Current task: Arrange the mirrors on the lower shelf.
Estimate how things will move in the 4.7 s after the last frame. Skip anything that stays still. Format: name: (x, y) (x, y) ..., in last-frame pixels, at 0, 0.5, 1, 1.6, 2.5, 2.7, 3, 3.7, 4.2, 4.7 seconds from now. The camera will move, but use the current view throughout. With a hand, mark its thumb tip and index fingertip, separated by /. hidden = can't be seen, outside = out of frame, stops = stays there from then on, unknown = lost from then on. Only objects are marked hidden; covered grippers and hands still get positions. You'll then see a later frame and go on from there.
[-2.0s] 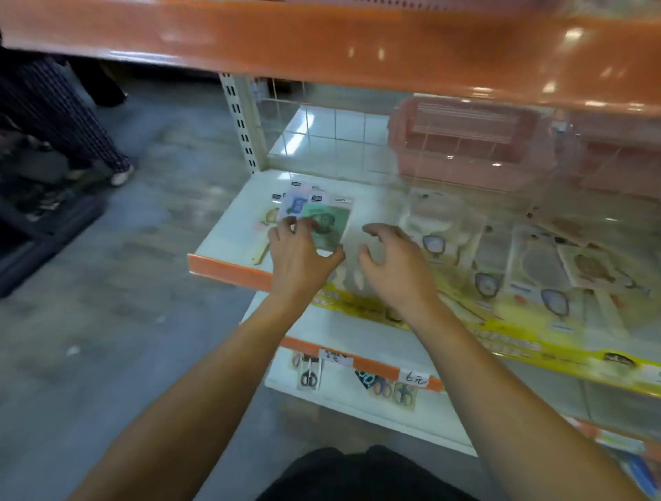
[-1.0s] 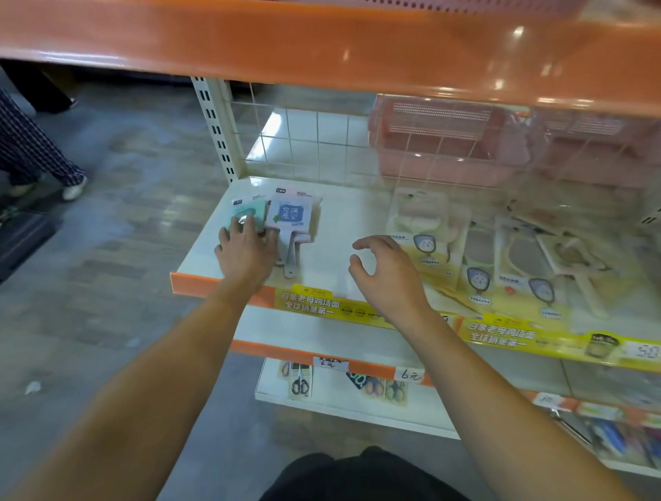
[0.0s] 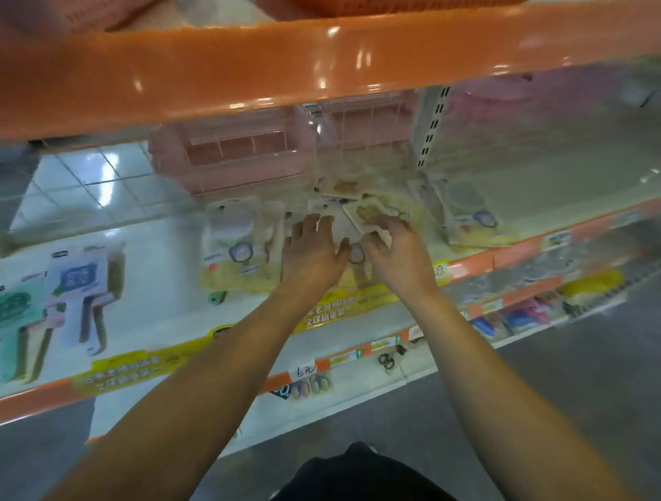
cream square hand mirror: (370, 214) (376, 215) (354, 217) (305, 223) (111, 278) (112, 286) stops
left hand: (344, 242)/(328, 220) (387, 240)/(375, 217) (372, 239)/(356, 222) (329, 241)/(309, 230) (140, 291)/(110, 290) (146, 282)/(118, 275) (201, 243)/(185, 226) (307, 251)/(294, 235) (211, 270)/(195, 262) (207, 271)/(196, 259)
right hand: (369, 236)/(372, 219) (411, 225)/(415, 214) (402, 227)/(402, 217) (343, 236)/(344, 226) (205, 274)/(206, 267) (203, 270)/(206, 253) (235, 252)/(237, 230) (331, 250)/(336, 232) (231, 265)/(232, 245) (225, 270)/(245, 252)

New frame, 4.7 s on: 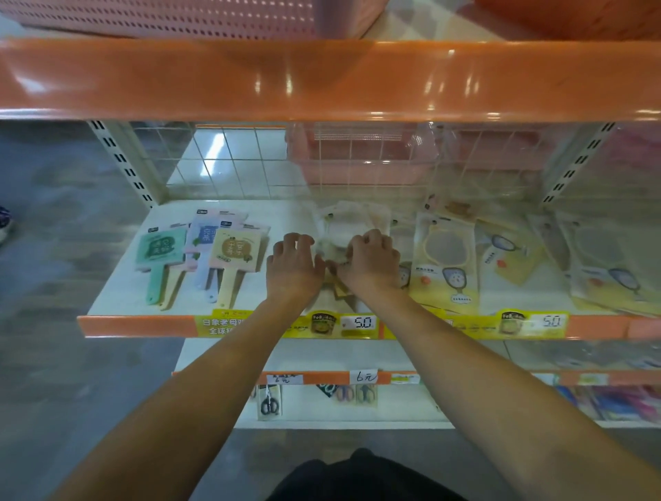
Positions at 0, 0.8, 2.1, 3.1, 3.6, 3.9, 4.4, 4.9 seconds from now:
round mirror in yellow packet: (352, 236) (380, 244) (563, 255) (564, 258) (564, 258) (564, 258) (564, 258) hidden
round mirror in yellow packet: (379, 236) (379, 236) (379, 236) (363, 235) (361, 241) (377, 242) (522, 239) (582, 254)
left hand: (318, 257)/(309, 244) (358, 257)/(351, 243) (475, 261)/(466, 245) (333, 252)/(323, 240) (325, 250)/(317, 240) (344, 250)/(335, 237) (459, 253)/(451, 240) (490, 258)/(479, 242)
right hand: (331, 260)/(350, 248) (390, 257)/(389, 237) (545, 257)/(565, 236) (340, 258)/(345, 242) (352, 261)/(361, 235) (373, 249)/(378, 227) (506, 250)/(518, 232) (553, 268)/(575, 252)

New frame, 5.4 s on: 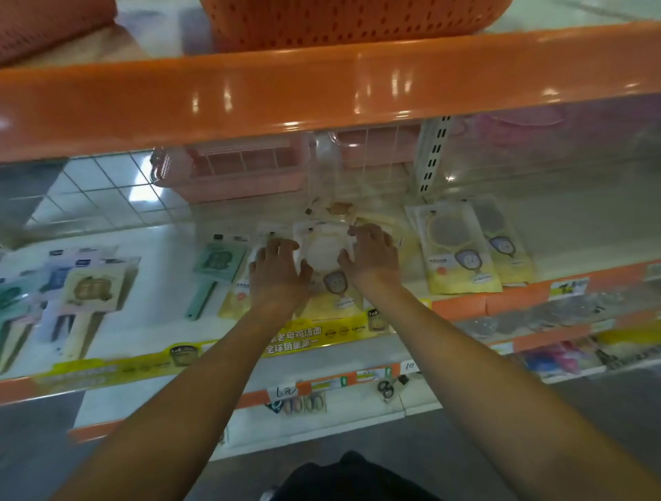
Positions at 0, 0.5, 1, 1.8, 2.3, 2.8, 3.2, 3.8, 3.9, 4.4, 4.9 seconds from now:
round mirror in yellow packet: (325, 267) (318, 253) (313, 250) (335, 250) (416, 232) (454, 240) (442, 249) stops
round mirror in yellow packet: (243, 284) (243, 284) (243, 284) (243, 284) (243, 284) (243, 284) (243, 284) (243, 284) (258, 275) (259, 270) (279, 259)
left hand: (303, 262)/(295, 249) (270, 266)/(263, 253) (265, 264)/(258, 252) (308, 262)/(299, 245) (340, 259)/(332, 242) (343, 259)/(333, 244) (325, 257)/(316, 242) (256, 267)/(245, 255) (247, 270)/(236, 255) (228, 271)/(218, 257) (248, 265)/(239, 251)
right hand: (342, 252)/(350, 232) (296, 264)/(316, 243) (297, 273)/(311, 252) (327, 263)/(336, 250) (400, 240)/(413, 231) (422, 247)/(446, 234) (381, 242)/(392, 225) (285, 261)/(295, 244) (271, 264)/(282, 244) (251, 284)/(267, 266) (272, 275)/(286, 250)

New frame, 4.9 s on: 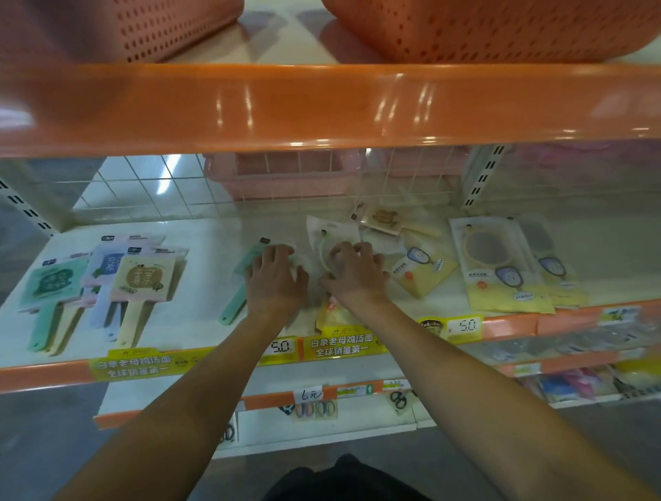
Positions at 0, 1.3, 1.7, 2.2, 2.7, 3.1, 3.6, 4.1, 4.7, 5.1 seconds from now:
round mirror in yellow packet: (337, 263) (529, 266) (544, 268) stops
green square hand mirror: (255, 261) (255, 261) (255, 261) (260, 266) (266, 264) (269, 265) (217, 264) (83, 279) (88, 290) (83, 295)
left hand: (301, 267)/(291, 251) (398, 274)/(389, 258) (342, 272)/(333, 257) (236, 287)/(222, 274) (200, 296)/(191, 282) (194, 299)/(184, 284) (156, 304)/(144, 290) (10, 341)/outside (60, 324)/(47, 309) (180, 294)/(172, 276)
right hand: (322, 278)/(336, 255) (498, 259)/(507, 240) (391, 267)/(393, 249) (273, 281)/(276, 260) (226, 285)/(245, 284) (249, 288)/(262, 271) (198, 292)/(213, 270) (48, 314)/(69, 289) (79, 318)/(101, 284) (212, 289)/(225, 264)

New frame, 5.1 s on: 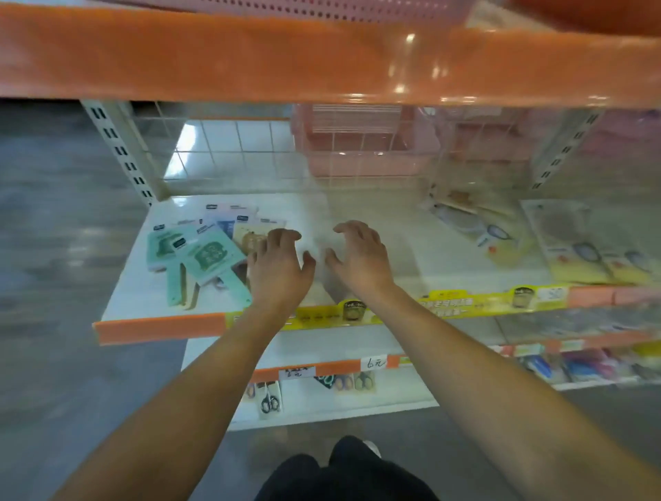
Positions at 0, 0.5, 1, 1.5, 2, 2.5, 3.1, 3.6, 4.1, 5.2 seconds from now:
cream square hand mirror: (459, 200) (459, 200) (459, 200) (459, 200) (453, 200) (463, 216) (362, 228) (217, 235) (228, 231) (237, 230)
left hand: (306, 256)/(295, 240) (428, 248)/(418, 232) (462, 242)/(451, 228) (450, 228)/(439, 215) (443, 221)/(431, 208) (446, 229)/(434, 217) (341, 254)/(327, 239) (186, 286)/(168, 272) (183, 279)/(167, 266) (435, 241)/(424, 225)
right hand: (329, 253)/(337, 232) (447, 252)/(451, 238) (478, 240)/(477, 224) (468, 228)/(468, 213) (457, 216)/(461, 204) (463, 222)/(469, 219) (362, 249)/(367, 226) (207, 260)/(222, 237) (217, 251)/(234, 230) (434, 244)/(445, 228)

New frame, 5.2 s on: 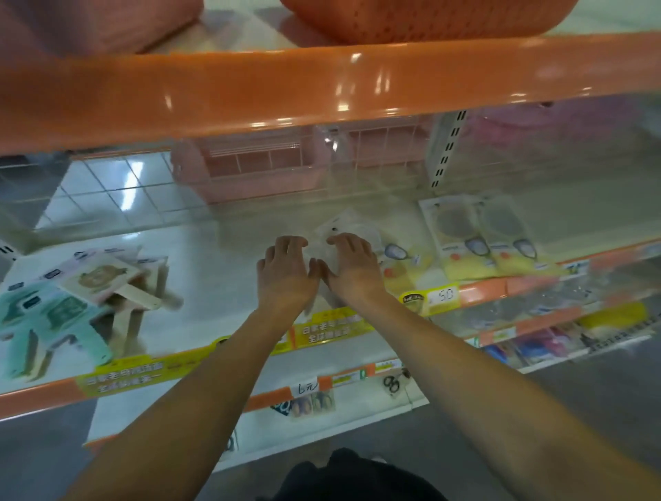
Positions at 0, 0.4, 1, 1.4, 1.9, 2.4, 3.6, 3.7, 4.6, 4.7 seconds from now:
round mirror in yellow packet: (379, 251) (374, 244) (378, 246) (473, 211) (506, 230) (509, 237) hidden hidden hidden hidden
left hand: (313, 260)/(304, 243) (334, 260)/(323, 246) (339, 248)/(331, 234) (385, 240)/(379, 228) (411, 243)/(403, 230) (319, 268)/(305, 254) (70, 358)/(51, 346) (67, 357)/(46, 346) (4, 354)/outside (0, 352)/outside
right hand: (318, 262)/(331, 243) (354, 260)/(368, 229) (366, 258)/(373, 239) (452, 216)/(463, 207) (464, 234)/(485, 217) (348, 255)/(345, 234) (108, 324)/(110, 299) (103, 323)/(102, 299) (67, 310)/(86, 285) (70, 308)/(85, 285)

